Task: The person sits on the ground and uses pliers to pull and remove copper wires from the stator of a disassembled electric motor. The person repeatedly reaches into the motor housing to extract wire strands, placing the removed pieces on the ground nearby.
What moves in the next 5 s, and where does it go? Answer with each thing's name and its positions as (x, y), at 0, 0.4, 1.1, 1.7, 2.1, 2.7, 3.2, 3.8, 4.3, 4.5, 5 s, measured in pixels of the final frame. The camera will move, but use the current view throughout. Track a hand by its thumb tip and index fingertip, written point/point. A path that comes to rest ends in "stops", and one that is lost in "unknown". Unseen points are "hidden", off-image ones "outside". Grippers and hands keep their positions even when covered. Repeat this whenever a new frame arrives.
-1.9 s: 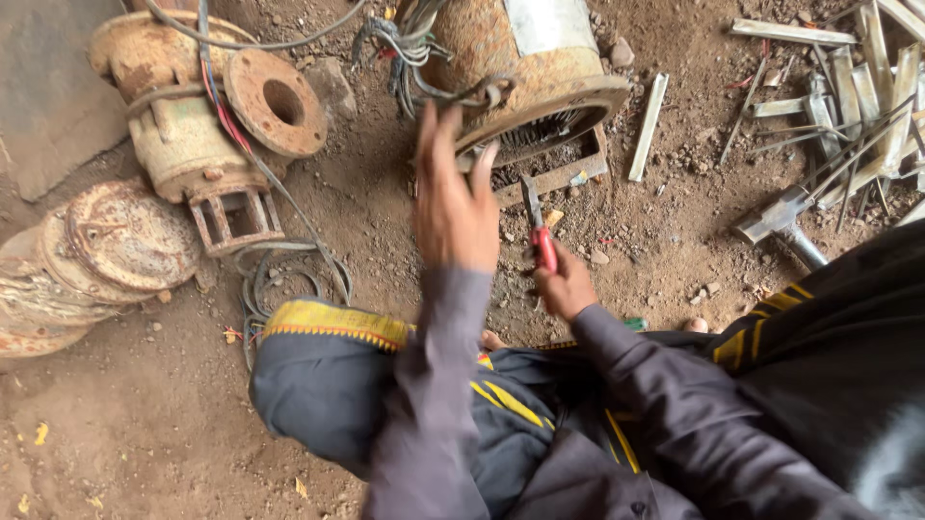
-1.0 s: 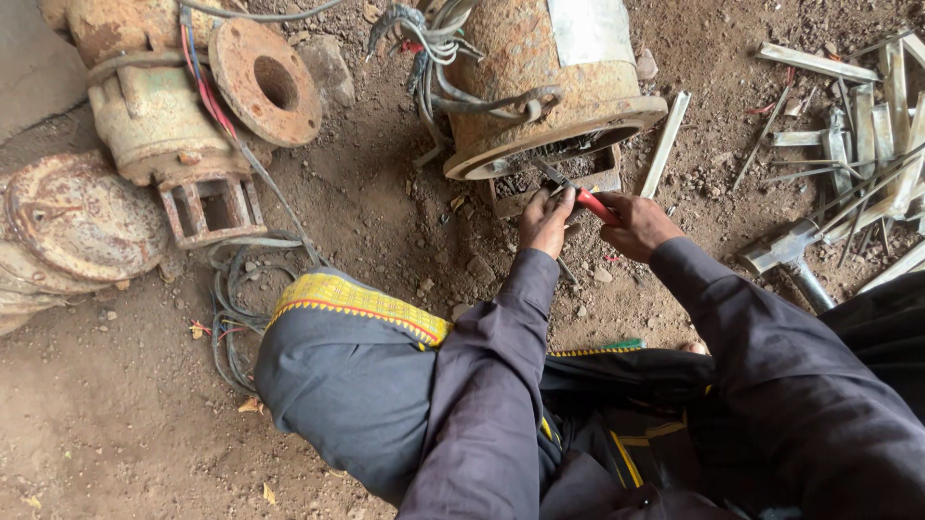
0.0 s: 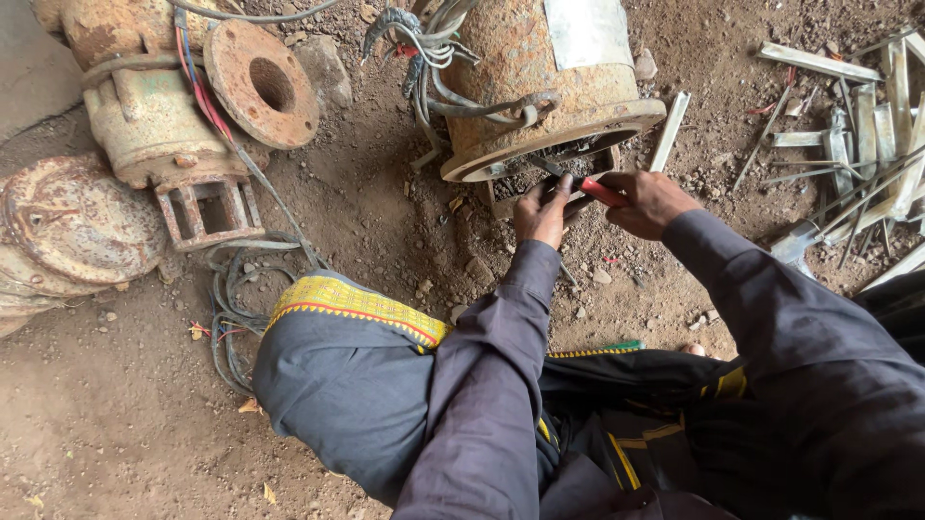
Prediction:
red-handled pliers: (585, 185) (585, 190) (563, 198) (578, 227) (583, 265) (565, 249) (565, 218) (565, 222) (565, 211) (565, 210) (556, 217)
left hand: (569, 180)/(565, 181) (568, 179)/(547, 183) (557, 190)/(543, 190) (576, 215)/(576, 235) (583, 246)/(585, 271) (570, 245)/(560, 244) (561, 214)/(567, 212) (521, 190)/(527, 187) (547, 201)/(555, 218) (548, 202)/(554, 214) (517, 214)/(517, 220)
right hand: (607, 206)/(599, 191) (593, 216)/(610, 184) (574, 225)/(585, 230) (568, 249)/(575, 253) (576, 282)/(574, 290) (568, 265)/(569, 283) (561, 237)/(569, 245) (558, 251)/(568, 240) (556, 234)/(562, 234) (558, 233)/(565, 235) (556, 231)/(541, 233)

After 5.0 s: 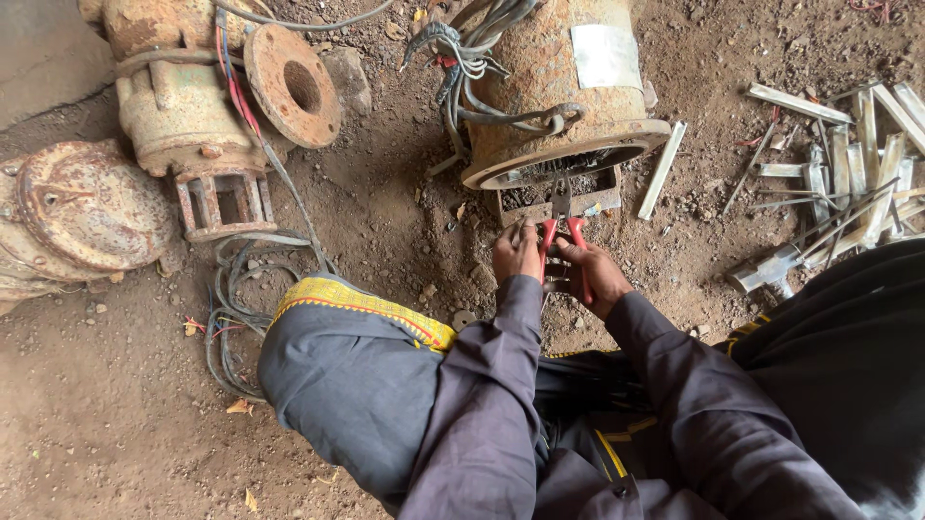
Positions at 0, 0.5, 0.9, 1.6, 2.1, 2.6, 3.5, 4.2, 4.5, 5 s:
left hand: (526, 223)/(524, 230) (526, 222)/(531, 229) (534, 217)/(539, 223) (582, 199)/(584, 219) (571, 203)/(589, 221) (567, 199)/(567, 215) (567, 194)/(569, 214) (597, 219)/(603, 227) (606, 235)/(604, 256) (588, 225)/(591, 250)
right hand: (563, 240)/(548, 242) (563, 235)/(539, 230) (568, 225)/(547, 228) (558, 284)/(594, 257) (565, 261)/(588, 258) (550, 255)/(584, 251) (541, 274)/(598, 219) (553, 264)/(585, 255) (556, 280)/(584, 275) (559, 279)/(594, 268)

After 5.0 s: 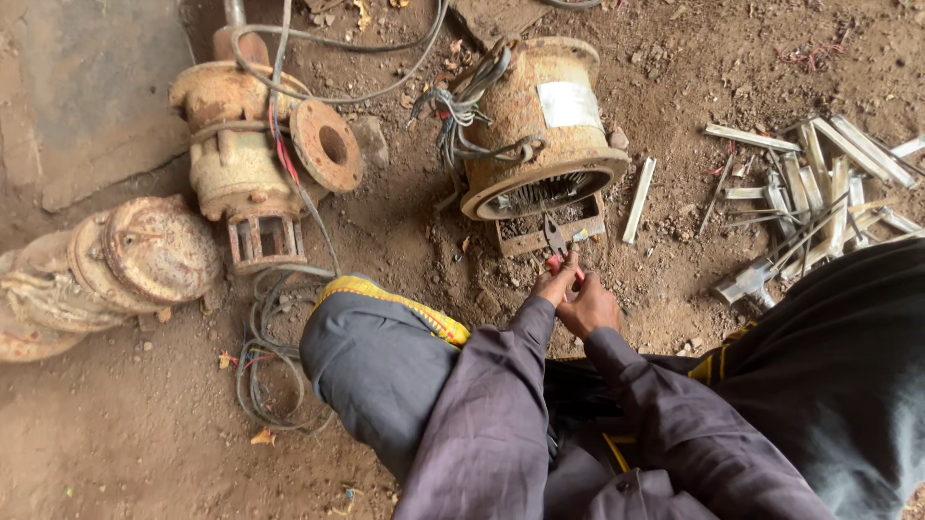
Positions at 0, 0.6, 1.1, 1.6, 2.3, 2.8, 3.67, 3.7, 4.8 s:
red-handled pliers: (559, 256) (560, 260) (565, 264) (566, 272) (579, 304) (563, 286) (560, 270) stops
left hand: (571, 243)/(580, 270) (522, 282)/(540, 294) (528, 287)/(532, 292) (577, 293)/(577, 295) (590, 315)/(589, 323) (557, 303)/(561, 304) (560, 289)/(555, 291) (561, 289)/(554, 290) (584, 290)/(587, 281)
right hand: (550, 292)/(584, 284) (549, 302)/(579, 284) (549, 308)/(581, 293) (554, 299)/(585, 298) (563, 332)/(594, 317) (541, 330)/(586, 308) (540, 306)/(577, 291) (541, 307)/(580, 288) (545, 314)/(588, 302)

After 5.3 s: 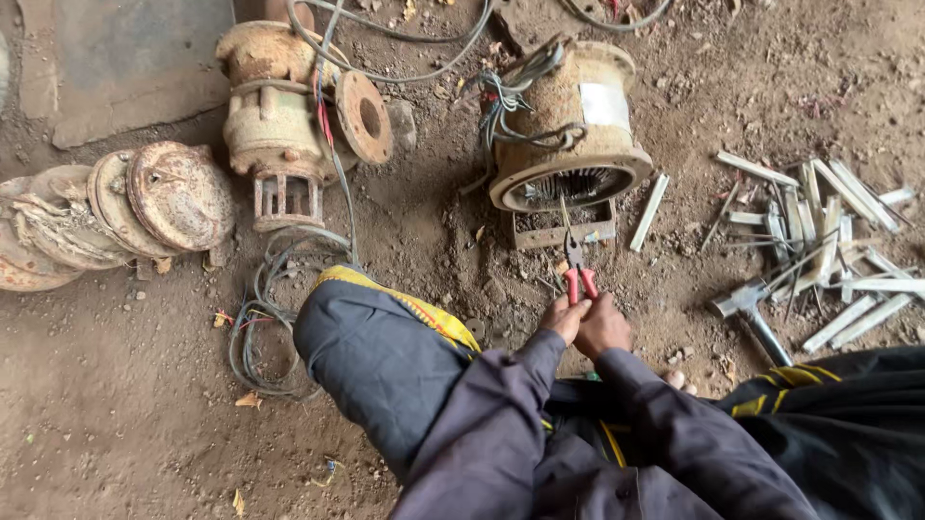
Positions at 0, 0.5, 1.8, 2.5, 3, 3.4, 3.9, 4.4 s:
red-handled pliers: (578, 272) (576, 272) (578, 288) (579, 293) (607, 330) (624, 336) (638, 289) (650, 248)
narrow cream insulation strip: (565, 212) (566, 212) (565, 221) (565, 224) (606, 234) (638, 207) (790, 190) (798, 198)
left hand: (592, 295)/(593, 290) (599, 263)/(600, 265) (606, 279)/(604, 286) (606, 293)/(601, 302) (633, 343)/(622, 350) (647, 249)/(665, 258) (791, 231)/(723, 213) (558, 344)/(566, 335)
right hand: (564, 296)/(598, 295) (563, 300)/(599, 279) (566, 329)/(594, 307) (565, 336)/(594, 322) (589, 380)/(623, 359) (599, 386)/(632, 372) (581, 374)/(592, 362) (638, 258)/(635, 270)

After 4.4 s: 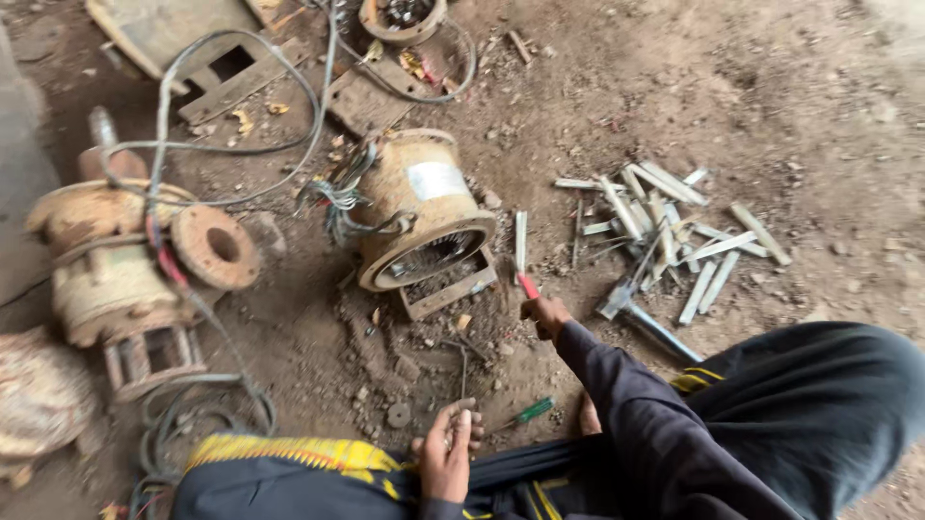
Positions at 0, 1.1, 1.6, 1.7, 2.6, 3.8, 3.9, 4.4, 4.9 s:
red-handled pliers: (526, 285) (606, 253) (699, 305) (702, 329) (695, 234) (463, 313) (460, 307) (456, 296) (454, 298)
pile of insulation strips and wire scraps: (669, 228) (669, 228) (669, 228) (669, 228) (692, 211) (668, 224) stops
left hand: (466, 412)/(473, 398) (470, 405)/(480, 394) (498, 408)/(510, 398) (502, 406)/(514, 397) (479, 409)/(489, 397) (450, 374)/(454, 369) (449, 374)/(455, 370) (442, 372)/(453, 363) (442, 374)/(450, 366)
right hand: (518, 297)/(522, 307) (583, 265)/(588, 278) (690, 304)/(660, 317) (699, 320)/(664, 326) (667, 258)/(672, 257) (464, 341)/(458, 333) (463, 336)/(452, 326) (463, 325)/(464, 307) (458, 326)/(473, 300)

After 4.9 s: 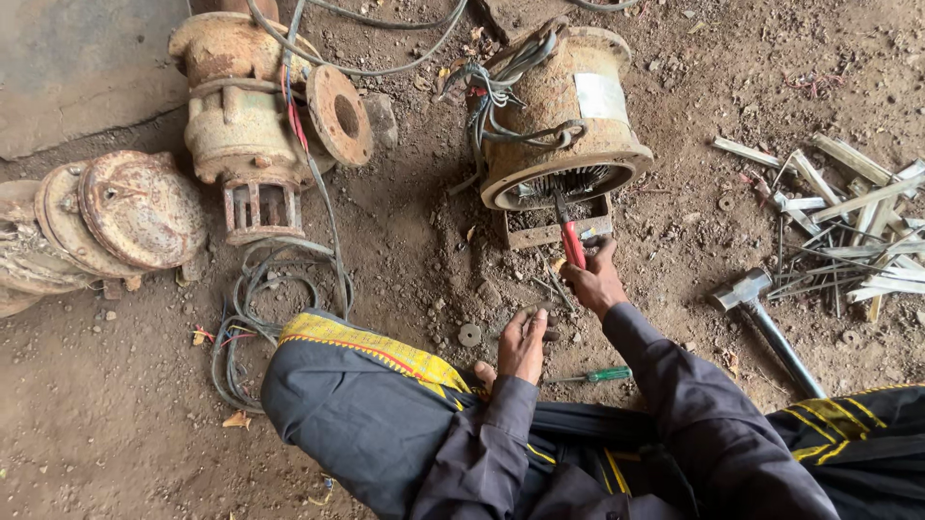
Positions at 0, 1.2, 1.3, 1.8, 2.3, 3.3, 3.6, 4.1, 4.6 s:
red-handled pliers: (569, 237) (574, 274) (573, 269) (571, 246) (568, 238) (606, 216) (576, 237) (572, 248) (566, 249)
left hand: (541, 311)/(549, 305) (537, 304)/(540, 298) (535, 298)/(541, 290) (536, 306)/(544, 301) (529, 307)/(539, 301) (537, 308)/(545, 303) (538, 306)/(547, 301) (530, 292)/(536, 290) (603, 255)/(558, 266)
right hand: (567, 268)/(587, 245) (553, 315)/(551, 301) (559, 303)/(560, 292) (559, 269)/(572, 232) (557, 263)/(576, 233) (614, 235)/(604, 221) (567, 266)/(572, 267) (554, 275)/(556, 273) (559, 265)/(554, 258)

